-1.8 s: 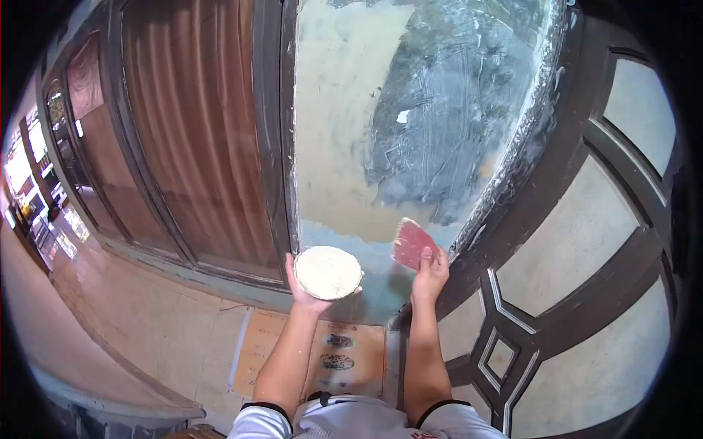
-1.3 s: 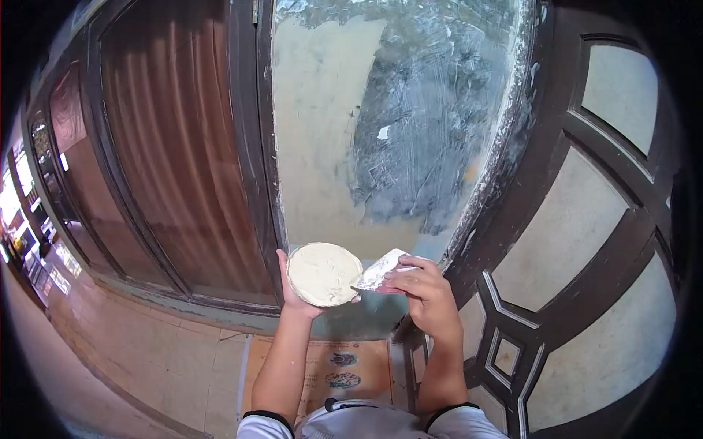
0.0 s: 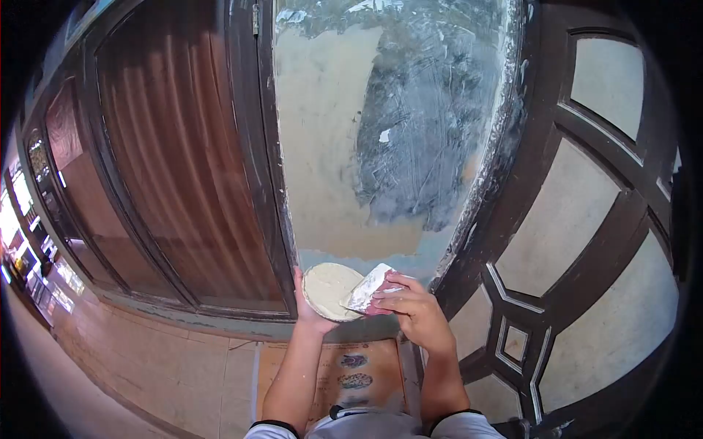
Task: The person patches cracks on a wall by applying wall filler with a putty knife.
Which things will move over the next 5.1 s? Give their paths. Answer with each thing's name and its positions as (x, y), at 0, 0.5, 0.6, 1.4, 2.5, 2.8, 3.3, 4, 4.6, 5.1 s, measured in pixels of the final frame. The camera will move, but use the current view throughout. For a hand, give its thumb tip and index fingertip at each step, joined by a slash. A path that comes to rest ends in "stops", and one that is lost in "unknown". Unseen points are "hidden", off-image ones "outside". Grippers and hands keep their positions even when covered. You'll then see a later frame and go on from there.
round tub of cream wall filler: (335, 292) (337, 296) (332, 297) (284, 299) (293, 287) (291, 285) (284, 288) (278, 292) (292, 278) (312, 245)
red plastic putty scraper: (373, 291) (389, 277) (396, 266) (377, 228) (376, 232) (373, 228) (371, 240) (386, 204) (375, 189) (382, 219)
left hand: (292, 269)/(342, 264) (292, 275)/(345, 267) (289, 278)/(339, 268) (241, 300)/(276, 273) (251, 291)/(287, 261) (249, 287)/(287, 258) (242, 293)/(273, 260) (236, 299)/(266, 265) (244, 283)/(287, 251) (261, 240)/(309, 210)
right hand: (397, 309)/(376, 302) (409, 289)/(396, 279) (414, 279)/(404, 269) (387, 233)/(383, 223) (385, 232)/(380, 224) (385, 229)/(381, 221) (380, 238)/(379, 232) (396, 210)/(393, 203) (395, 193)/(387, 186) (400, 235)/(389, 232)

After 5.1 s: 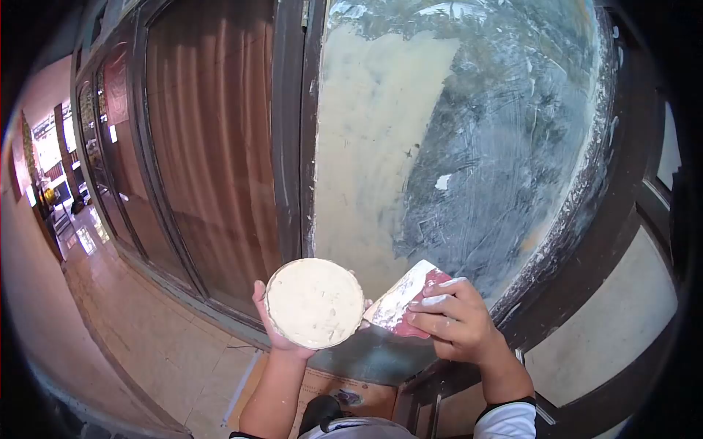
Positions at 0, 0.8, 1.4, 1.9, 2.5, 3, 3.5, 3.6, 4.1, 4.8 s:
round tub of cream wall filler: (314, 303) (344, 303) (342, 306) (325, 310) (304, 318) (299, 318) (295, 318) (296, 318) (288, 323) (280, 325)
red plastic putty scraper: (409, 300) (410, 314) (396, 299) (414, 258) (413, 238) (406, 247) (402, 249) (413, 227) (409, 247) (394, 260)
left hand: (255, 280)/(322, 259) (289, 274)/(348, 266) (290, 277)/(348, 269) (273, 286)/(341, 277) (254, 302)/(312, 285) (251, 304)/(306, 285) (248, 306)/(302, 287) (250, 307)/(303, 288) (241, 309)/(292, 288) (234, 314)/(281, 291)
right hand: (425, 323)/(412, 320) (419, 338)/(407, 333) (416, 317)/(402, 312) (429, 257)/(428, 248) (425, 239)/(425, 229) (420, 244)/(419, 237) (414, 249)/(412, 243) (425, 229)/(422, 223) (424, 245)/(424, 238) (391, 264)/(407, 252)

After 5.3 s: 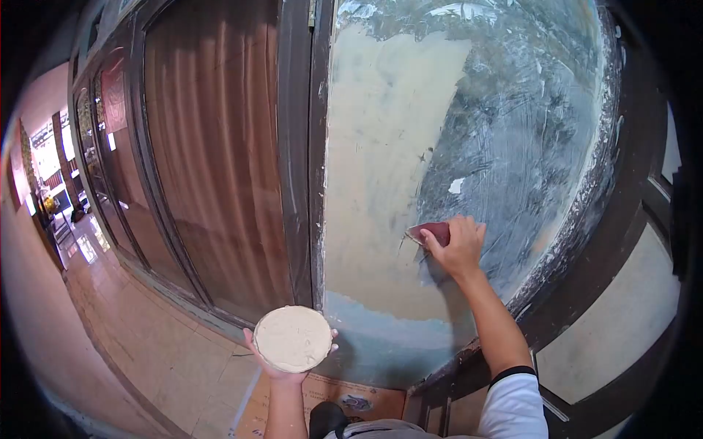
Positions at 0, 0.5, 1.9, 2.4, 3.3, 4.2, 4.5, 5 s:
round tub of cream wall filler: (292, 339) (294, 335) (356, 314) (373, 300) (395, 311) (320, 294) (310, 263) (271, 252)
red plastic putty scraper: (429, 234) (415, 253) (444, 277) (456, 300) (459, 290) (450, 138) (447, 146) (449, 150)
left hand: (244, 329)/(295, 307) (243, 325)/(293, 300) (295, 284)/(363, 270) (320, 271)/(379, 265) (350, 284)/(398, 278) (244, 283)/(317, 242) (240, 252)/(309, 212) (206, 256)/(277, 205)
right hand: (422, 237)/(442, 232) (410, 254)/(430, 247) (454, 310)/(445, 297) (465, 338)/(452, 330) (475, 318)/(468, 310) (433, 142)/(462, 121) (430, 152)/(459, 131) (433, 157)/(459, 136)

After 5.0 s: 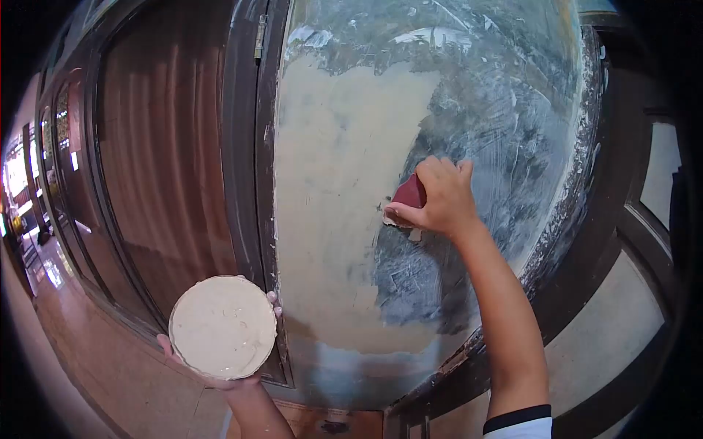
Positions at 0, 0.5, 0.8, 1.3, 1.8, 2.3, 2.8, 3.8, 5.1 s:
round tub of cream wall filler: (223, 328) (178, 339) (173, 336) (180, 340) (172, 347) (167, 360) (158, 376) (163, 385) (167, 377)
red plastic putty scraper: (409, 199) (413, 194) (410, 196) (429, 183) (423, 182) (404, 210) (408, 200) (426, 186) (443, 173)
left hand: (160, 336)/(223, 278) (121, 349)/(166, 286) (117, 341)/(165, 284) (122, 340)/(172, 285) (112, 353)/(156, 289) (111, 370)/(147, 303) (106, 392)/(133, 320) (112, 410)/(125, 337) (117, 403)/(136, 328)
right hand: (391, 207)/(420, 182) (396, 203)/(428, 180) (390, 200)/(426, 181) (405, 188)/(444, 174) (396, 196)/(433, 178) (386, 215)/(418, 191) (391, 201)/(426, 183) (414, 174)/(447, 175) (431, 152)/(458, 158)

